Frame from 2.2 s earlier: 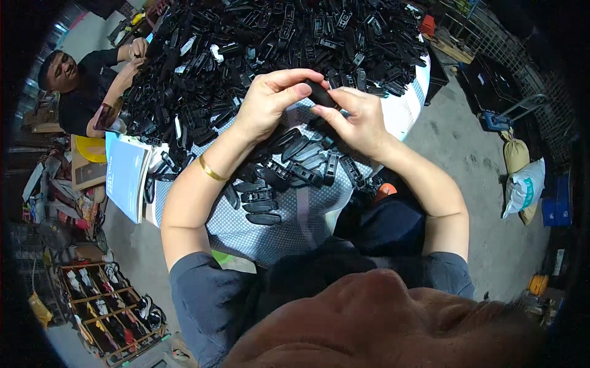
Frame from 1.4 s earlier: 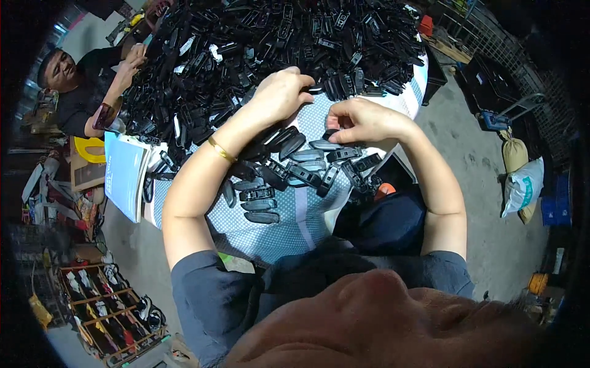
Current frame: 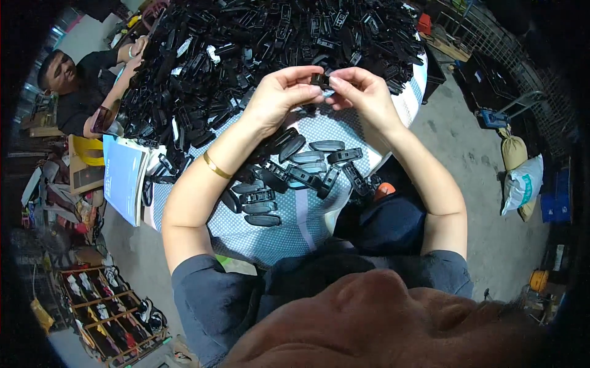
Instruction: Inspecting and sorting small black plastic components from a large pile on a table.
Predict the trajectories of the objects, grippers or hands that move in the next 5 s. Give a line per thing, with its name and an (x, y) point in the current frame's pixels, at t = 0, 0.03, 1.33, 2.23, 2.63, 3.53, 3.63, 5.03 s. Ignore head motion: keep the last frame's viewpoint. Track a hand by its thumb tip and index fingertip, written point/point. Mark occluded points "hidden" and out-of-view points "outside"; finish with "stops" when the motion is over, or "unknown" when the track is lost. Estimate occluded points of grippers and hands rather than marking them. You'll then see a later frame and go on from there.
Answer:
black oval plastic shell: (320, 81) (319, 82) (342, 155) stops
black oval plastic shell: hidden hidden hidden (279, 72) (291, 79) (307, 82) (307, 82) (310, 90)
black plastic frame piece: hidden hidden hidden hidden (310, 102) (340, 64) (335, 65) hidden
left hand: (317, 90)/(322, 75) (316, 90)/(320, 75) (343, 113)/(350, 101) (284, 75)/(282, 64) (288, 87)/(296, 73) (306, 94)/(308, 76) (305, 92)/(306, 74) (298, 89)/(308, 75)
right hand: (332, 82)/(328, 77) (331, 84)/(327, 79) (372, 98)/(372, 87) (308, 108)/(308, 100) (324, 107)/(313, 89) (335, 73)/(330, 69) (332, 70)/(328, 71) (309, 107)/(311, 91)

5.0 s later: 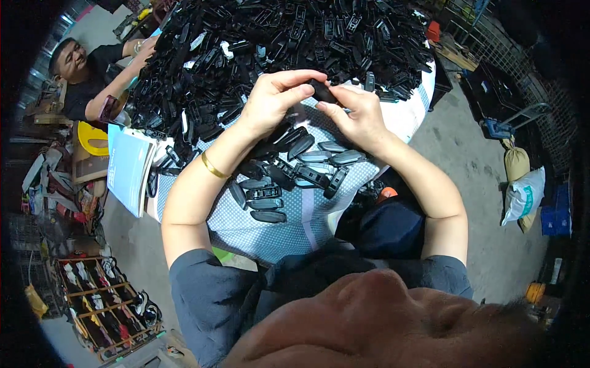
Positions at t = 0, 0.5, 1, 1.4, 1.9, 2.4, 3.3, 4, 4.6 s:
black oval plastic shell: hidden hidden hidden hidden (317, 100) (311, 96) (318, 80) (319, 77) (324, 111)
left hand: (310, 89)/(321, 76) (318, 94)/(322, 83) (330, 114)/(331, 114) (344, 165)/(347, 146) (315, 108)/(316, 91) (312, 94)/(314, 85) (314, 90)/(316, 71) (306, 72)/(315, 61) (329, 117)/(329, 98)
right hand: (320, 107)/(323, 91) (309, 118)/(310, 55) (289, 146)/(280, 82) (341, 100)/(352, 81) (318, 118)/(321, 92) (316, 114)/(331, 103) (328, 79)/(324, 81) (317, 88)/(326, 75) (388, 101)/(392, 89)

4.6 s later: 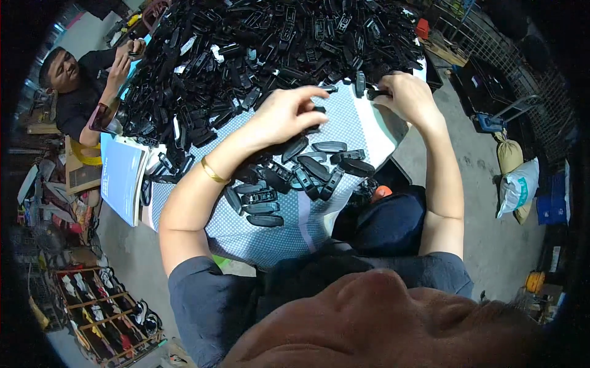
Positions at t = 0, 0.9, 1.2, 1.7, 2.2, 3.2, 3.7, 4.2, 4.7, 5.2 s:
black oval plastic shell: hidden (308, 103) (311, 85) (313, 82) (312, 89) hidden hidden hidden hidden hidden
black oval plastic shell: hidden hidden hidden hidden hidden (269, 71) (297, 81) (292, 76) (302, 96) (317, 140)
left hand: (321, 119)/(320, 100) (310, 111)/(309, 95) (315, 104)/(308, 89) (307, 89)/(307, 72) (302, 89)/(311, 79) (265, 61)/(264, 59) (296, 79)/(298, 64) (287, 70)/(291, 59) (291, 75)/(295, 62) (287, 100)/(288, 82)
right hand: (380, 100)/(383, 88) (332, 94)/(334, 86) (322, 86)/(318, 69) (315, 94)/(317, 79) (309, 106)/(312, 91) (295, 85)/(291, 72) (308, 80)/(303, 75) (300, 82)/(304, 67) (313, 113)/(318, 103) (296, 98)/(299, 86)

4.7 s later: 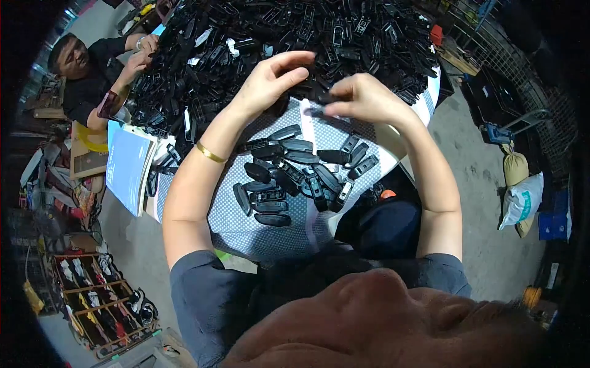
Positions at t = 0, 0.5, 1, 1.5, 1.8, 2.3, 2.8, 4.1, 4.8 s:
black oval plastic shell: (322, 97) (333, 143) stops
black oval plastic shell: hidden hidden (306, 73) (312, 86) (308, 75) (321, 78) (320, 76) (345, 130) (345, 130)
left hand: (308, 75)/(312, 61) (301, 98)/(303, 81) (302, 82)/(306, 67) (310, 94)/(314, 77) (308, 83)/(307, 68) (313, 88)/(314, 71) (309, 72)/(318, 62) (310, 101)/(306, 91) (315, 84)/(312, 67)
right hand: (327, 114)/(332, 104) (310, 97)/(314, 86) (349, 118)/(336, 102) (340, 111)/(334, 103) (345, 109)/(335, 100) (328, 88)/(329, 74) (318, 91)/(321, 77) (332, 83)/(326, 73) (324, 73)/(322, 64)

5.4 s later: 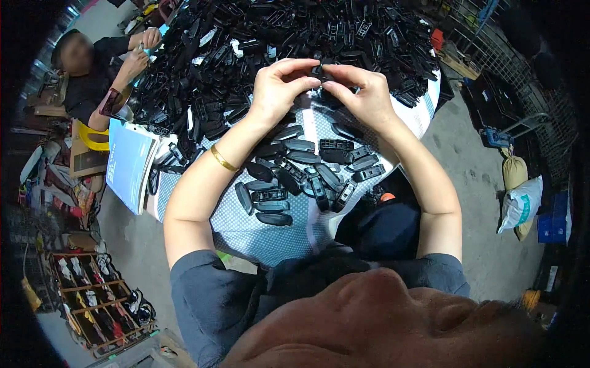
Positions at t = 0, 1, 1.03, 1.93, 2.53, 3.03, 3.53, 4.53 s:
black oval plastic shell: (320, 74) (318, 113) (316, 127) (314, 134) stops
black oval plastic shell: hidden hidden hidden (320, 90) (320, 73) (324, 74) (314, 71) (325, 84)
left hand: (314, 84)/(314, 63) (322, 103)/(326, 94) (325, 113)/(326, 104) (323, 117)/(312, 91) (310, 75)/(309, 66) (319, 88)/(324, 76) (313, 78)/(311, 55) (314, 80)/(322, 68)
right hand: (325, 87)/(325, 68) (345, 104)/(339, 85) (348, 105)/(342, 86) (334, 89)/(319, 82) (328, 77)/(323, 65) (331, 70)/(319, 66) (338, 69)/(325, 67) (314, 98)/(315, 89)

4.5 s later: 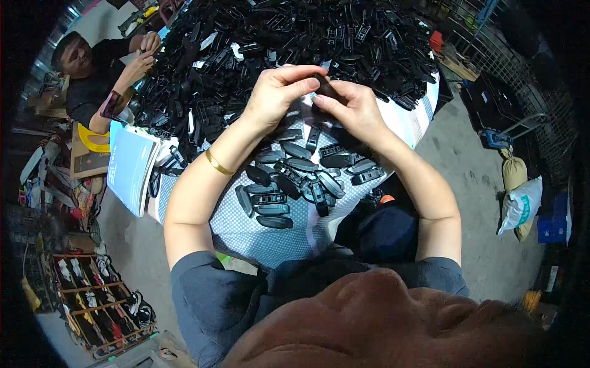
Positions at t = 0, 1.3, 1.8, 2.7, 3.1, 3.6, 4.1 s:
black oval plastic shell: (324, 87) (346, 115) (346, 115) hidden hidden hidden hidden
black oval plastic shell: hidden (321, 97) (318, 78) (319, 83) hidden hidden hidden
black oval plastic shell: hidden hidden hidden hidden hidden (246, 42) (267, 90)
left hand: (314, 84)/(322, 72) (317, 109)/(309, 97) (313, 82)/(305, 57) (311, 79)/(320, 68) (325, 115)/(323, 108) (247, 40)/(253, 40) (269, 96)/(271, 83)
right hand: (314, 102)/(316, 93) (346, 68)/(342, 50) (322, 89)/(321, 72) (314, 103)/(319, 89) (335, 109)/(333, 94) (277, 101)/(274, 86) (290, 85)/(288, 72)

